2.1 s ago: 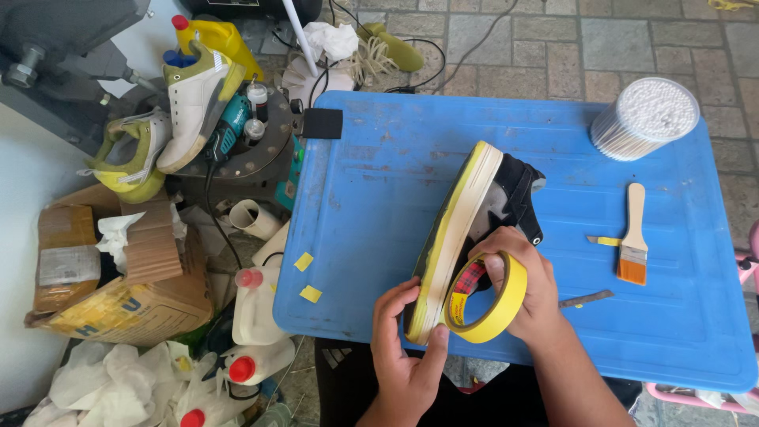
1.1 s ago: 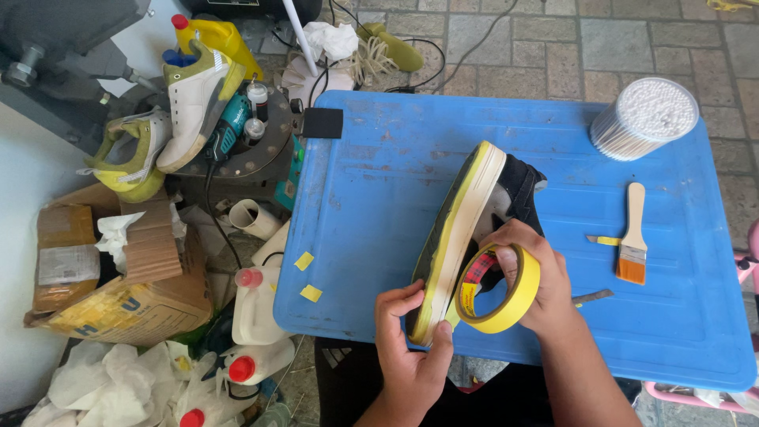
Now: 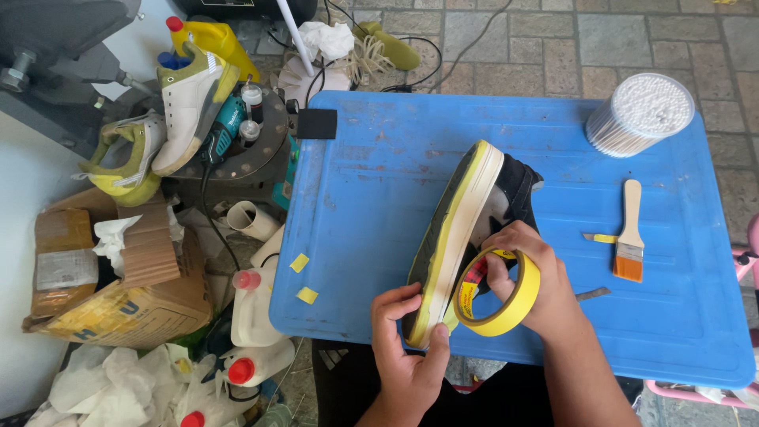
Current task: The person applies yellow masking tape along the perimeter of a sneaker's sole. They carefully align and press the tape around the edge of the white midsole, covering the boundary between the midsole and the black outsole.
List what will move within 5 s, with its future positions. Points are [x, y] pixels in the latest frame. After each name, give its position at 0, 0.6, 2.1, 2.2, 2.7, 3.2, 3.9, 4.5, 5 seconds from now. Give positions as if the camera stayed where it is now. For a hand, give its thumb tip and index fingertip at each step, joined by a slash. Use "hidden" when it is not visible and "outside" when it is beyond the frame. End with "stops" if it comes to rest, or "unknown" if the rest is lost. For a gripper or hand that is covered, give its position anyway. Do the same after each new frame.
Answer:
left hand: [442, 325]/[417, 300] [442, 326]/[415, 300] [451, 324]/[418, 302] [450, 323]/[418, 302] [443, 328]/[416, 302] [440, 328]/[414, 298] [438, 325]/[417, 282] [440, 304]/[421, 279] [463, 333]/[418, 269]

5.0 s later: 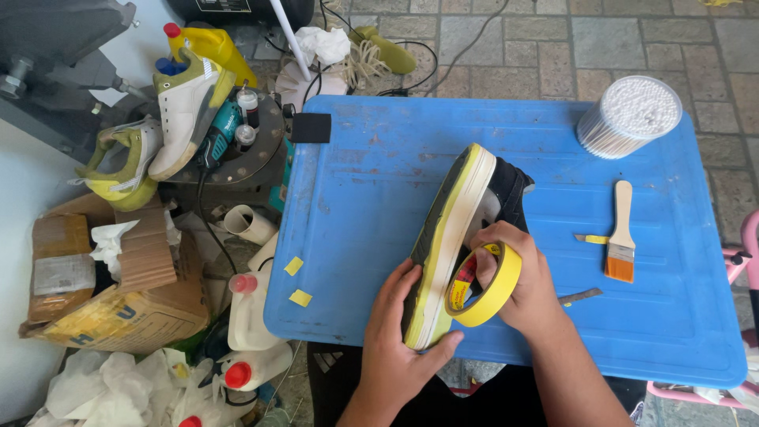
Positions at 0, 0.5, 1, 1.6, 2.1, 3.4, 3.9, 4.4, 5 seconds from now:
roll of yellow masking tape: [483, 283] [467, 299] [478, 311] [490, 289] [496, 279] [491, 287] stops
left hand: [459, 333]/[414, 270] [416, 336]/[407, 262] [419, 310]/[417, 262] [417, 303]/[410, 258] [416, 301]/[409, 256] [414, 305]/[405, 256] [414, 304]/[404, 258] [419, 313]/[402, 258] [422, 302]/[403, 259]
right hand: [478, 252]/[489, 235] [463, 276]/[487, 258] [473, 280]/[494, 270] [494, 257]/[512, 249] [507, 244]/[516, 232] [494, 254]/[511, 246] [492, 253]/[509, 246] [493, 254]/[509, 248] [498, 253]/[517, 253]

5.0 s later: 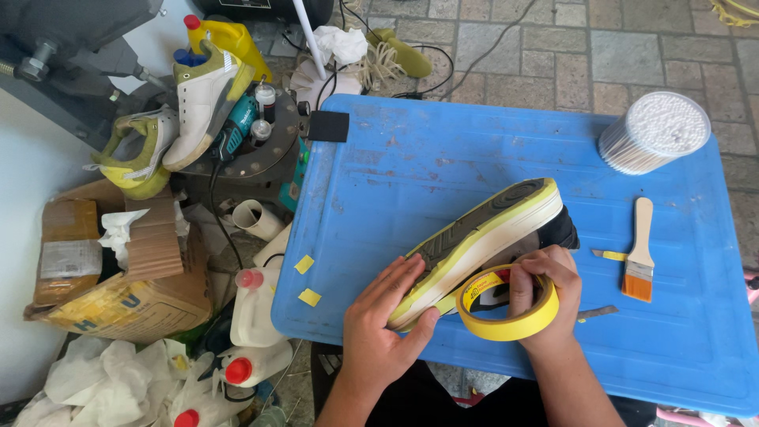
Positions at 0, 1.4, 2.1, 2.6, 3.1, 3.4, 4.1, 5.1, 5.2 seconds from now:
roll of yellow masking tape: [506, 302] [506, 299] [521, 300] [522, 296] [518, 296] [518, 294] [520, 292] stops
left hand: [437, 308]/[419, 263] [446, 302]/[424, 262] [448, 303]/[428, 264] [446, 302]/[428, 265] [451, 298]/[427, 268] [459, 293]/[430, 271] [457, 291]/[430, 266] [433, 313]/[413, 274] [434, 308]/[415, 272]
right hand: [515, 263]/[537, 263] [517, 265]/[532, 261] [526, 264]/[552, 266] [533, 261]/[549, 261] [529, 261]/[545, 253] [526, 263]/[542, 243] [527, 263]/[539, 245] [514, 266]/[530, 254] [515, 266]/[530, 254]

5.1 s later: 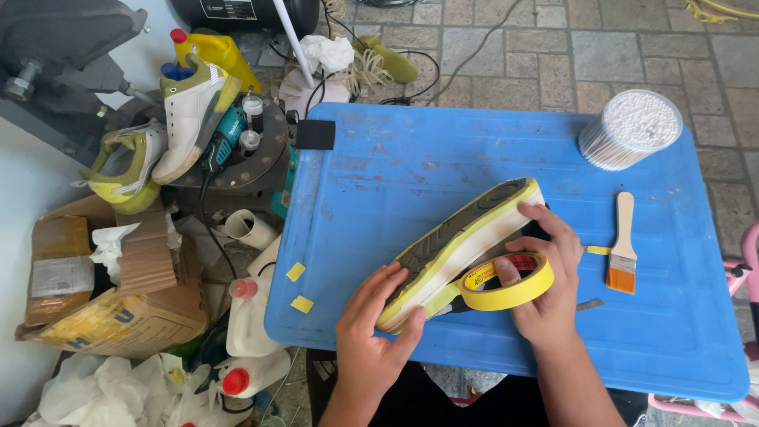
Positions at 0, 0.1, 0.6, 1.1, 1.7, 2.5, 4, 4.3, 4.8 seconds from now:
roll of yellow masking tape: [506, 281] [506, 282] [505, 283] [485, 306] [489, 300] [509, 304] [548, 303] stops
left hand: [420, 310]/[399, 272] [421, 305]/[401, 270] [416, 319]/[407, 271] [423, 301]/[414, 262] [407, 278]/[407, 252] [409, 285]/[406, 257] [410, 290]/[404, 257] stops
right hand: [497, 261]/[511, 248] [498, 261]/[511, 248] [493, 268]/[511, 253] [490, 280]/[504, 267] [505, 280]/[518, 276] [509, 273]/[550, 269] [569, 274]/[561, 273] [568, 272]/[559, 272] [569, 280]/[563, 276]

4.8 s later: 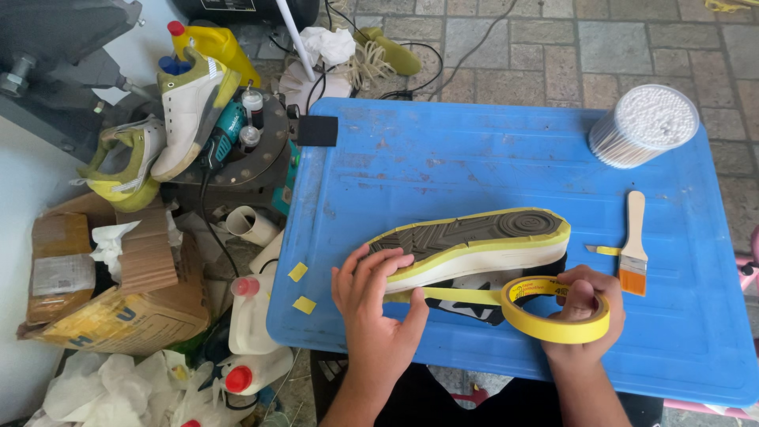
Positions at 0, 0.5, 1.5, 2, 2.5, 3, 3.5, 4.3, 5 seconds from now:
left hand: [419, 293]/[410, 260] [421, 294]/[409, 259] [410, 295]/[413, 254] [423, 292]/[417, 258] [424, 293]/[416, 257] [428, 293]/[417, 257] [429, 294]/[416, 259] [429, 294]/[418, 258] [436, 292]/[417, 259]
right hand: [579, 284]/[572, 280] [580, 286]/[575, 286] [579, 284]/[569, 285] [581, 283]/[573, 289] [582, 291]/[579, 293] [552, 282]/[586, 281] [576, 296]/[569, 285] [572, 291]/[566, 288] [576, 288]/[570, 283]

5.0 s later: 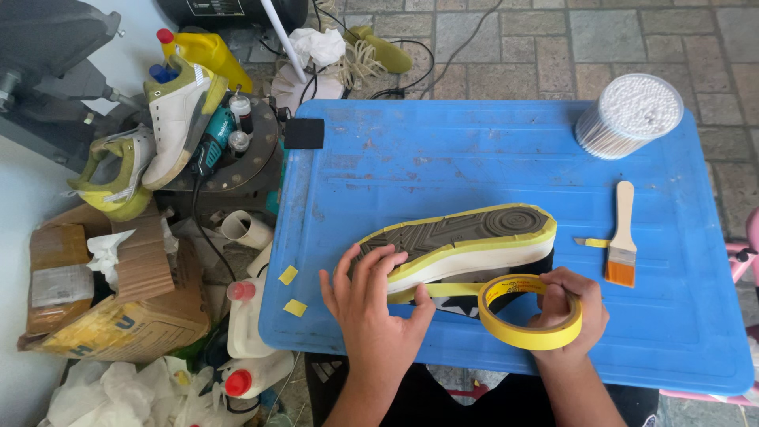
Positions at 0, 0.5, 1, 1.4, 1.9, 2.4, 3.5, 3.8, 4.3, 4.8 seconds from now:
roll of yellow masking tape: [530, 312] [530, 312] [528, 310] [529, 309] [522, 335] [518, 357] [537, 306] stops
right hand: [561, 283]/[554, 278] [559, 283]/[555, 278] [557, 282]/[553, 278] [554, 283]/[548, 280] [549, 293]/[540, 295] [532, 315]/[527, 313] [562, 283]/[551, 282] [563, 282]/[552, 283] [566, 282]/[556, 281] [563, 277]/[554, 275]

